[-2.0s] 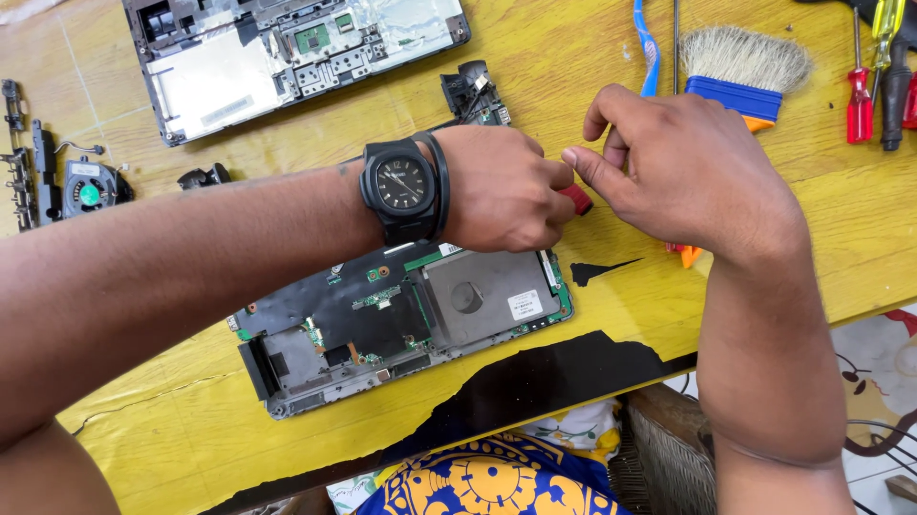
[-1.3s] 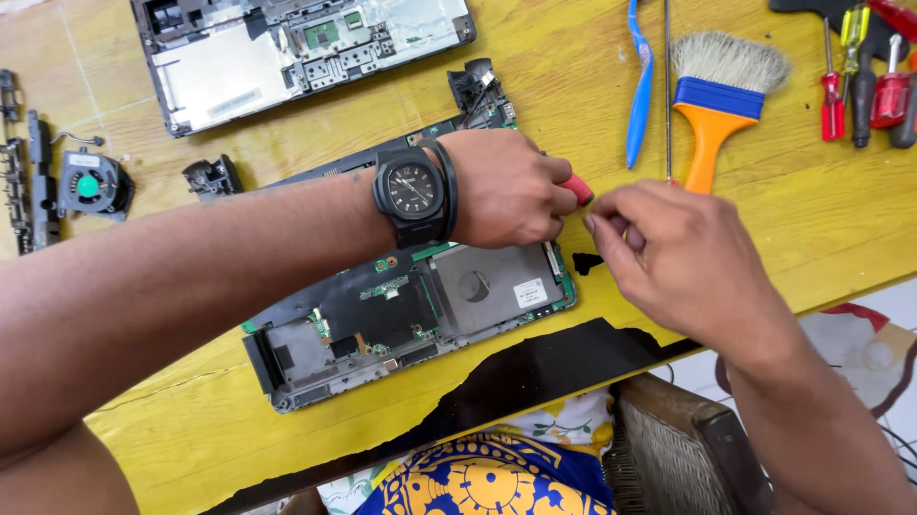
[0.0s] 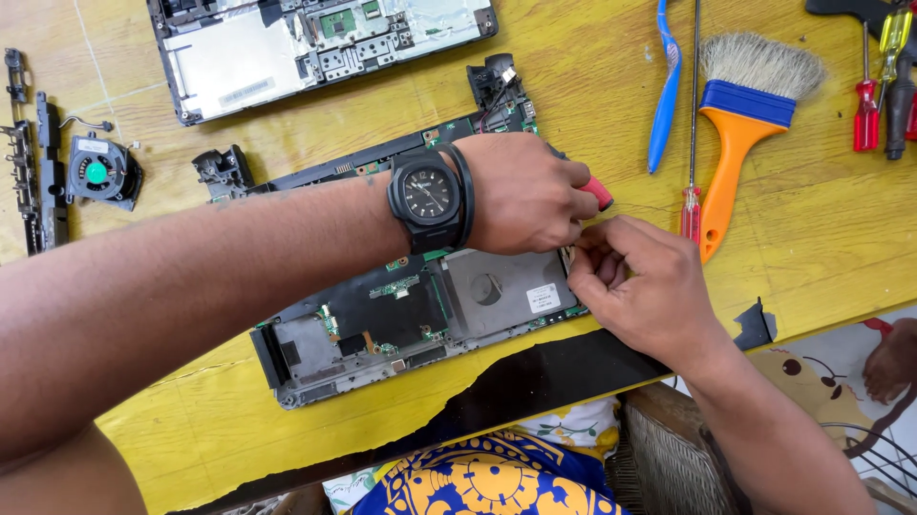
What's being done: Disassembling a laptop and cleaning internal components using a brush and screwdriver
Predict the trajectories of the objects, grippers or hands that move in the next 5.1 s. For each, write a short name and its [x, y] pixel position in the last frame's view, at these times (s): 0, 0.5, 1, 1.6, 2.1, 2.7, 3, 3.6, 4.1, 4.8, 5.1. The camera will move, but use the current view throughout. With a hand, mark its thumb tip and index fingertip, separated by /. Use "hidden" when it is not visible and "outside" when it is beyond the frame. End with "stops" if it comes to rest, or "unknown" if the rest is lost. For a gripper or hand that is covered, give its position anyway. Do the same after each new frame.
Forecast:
black and green laptop motherboard: [397, 266] [397, 266] [397, 266] [374, 240] [373, 227] [369, 233] [362, 243] [312, 273] [154, 222] [281, 151] [359, 155]
left hand: [559, 215]/[556, 222] [544, 160]/[543, 168] [285, 280]/[279, 255] [240, 260]/[224, 249] [228, 260]/[215, 251] [245, 288]/[209, 246] [375, 418]/[291, 245] [281, 358]/[296, 286] [212, 367]/[154, 305] [274, 403]/[307, 291] [98, 319]/[225, 216]
right hand: [570, 250]/[577, 251] [583, 245]/[585, 252] [585, 215]/[589, 221] [528, 180]/[553, 190] [554, 139]/[574, 161] [555, 152]/[564, 172] [571, 159]/[556, 155] [542, 184]/[568, 130] [699, 60]/[651, 32] [468, 127]/[471, 155] [494, 126]/[507, 148]

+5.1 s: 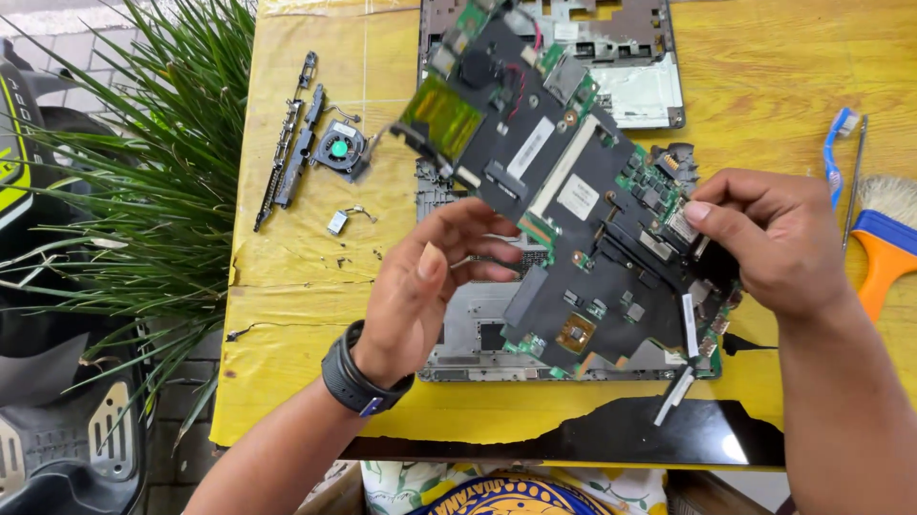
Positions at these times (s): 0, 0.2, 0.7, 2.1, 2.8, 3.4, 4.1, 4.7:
black and green laptop motherboard: [573, 200] [598, 191] [648, 190] [553, 287] [527, 245] [523, 238] [525, 232] [529, 232]
blue toothbrush: [834, 172] [834, 172] [834, 172] [829, 188] [699, 202] [617, 274] [616, 247] [622, 214]
left hand: [439, 260]/[495, 216] [444, 250]/[483, 214] [324, 180]/[372, 168] [432, 242]/[398, 279] [372, 217]/[361, 263] [376, 218]/[367, 263] [384, 222]/[375, 268] [385, 222]/[378, 266]
right hand: [692, 207]/[695, 226] [721, 194]/[718, 206] [767, 185]/[766, 186] [826, 210]/[844, 215] [727, 219]/[715, 212] [684, 269]/[656, 263] [668, 245]/[645, 228] [660, 235]/[641, 213]

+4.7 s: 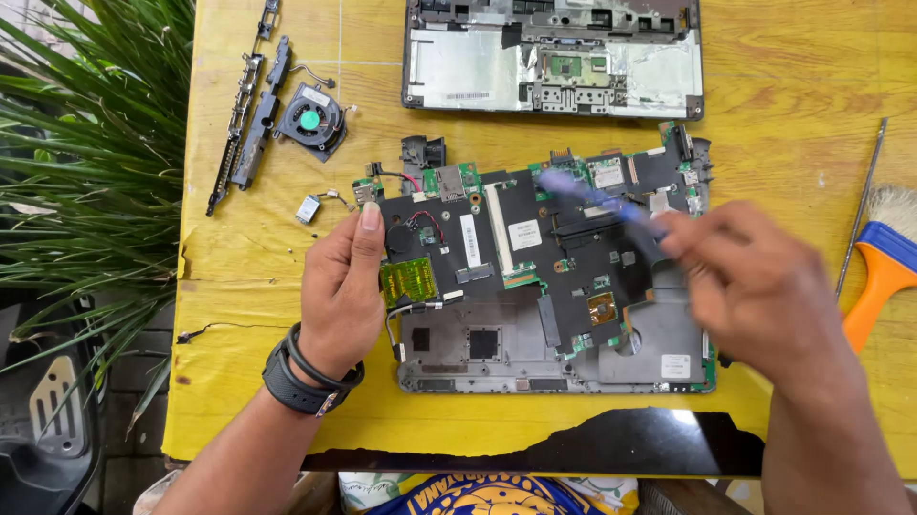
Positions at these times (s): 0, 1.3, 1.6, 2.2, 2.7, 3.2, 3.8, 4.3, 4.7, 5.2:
blue toothbrush: [638, 217] [579, 275] [592, 244] [560, 286] [555, 275] [637, 226] [704, 242] [690, 267] [734, 228] [772, 196]
left hand: [371, 216]/[361, 267] [381, 222]/[370, 272] [384, 222]/[373, 273] [379, 222]/[371, 275] [381, 222]/[370, 274] [406, 233]/[403, 267] [401, 232]/[402, 266] [403, 232]/[401, 268] [388, 230]/[410, 222] [370, 230]/[375, 217]
right hand: [677, 243]/[657, 217] [629, 288]/[602, 258] [626, 271]/[605, 244] [605, 299]/[580, 270] [593, 305]/[564, 278] [656, 263]/[640, 234] [732, 258]/[719, 235] [736, 276]/[713, 256] [764, 254]/[747, 238] [802, 215]/[795, 196]

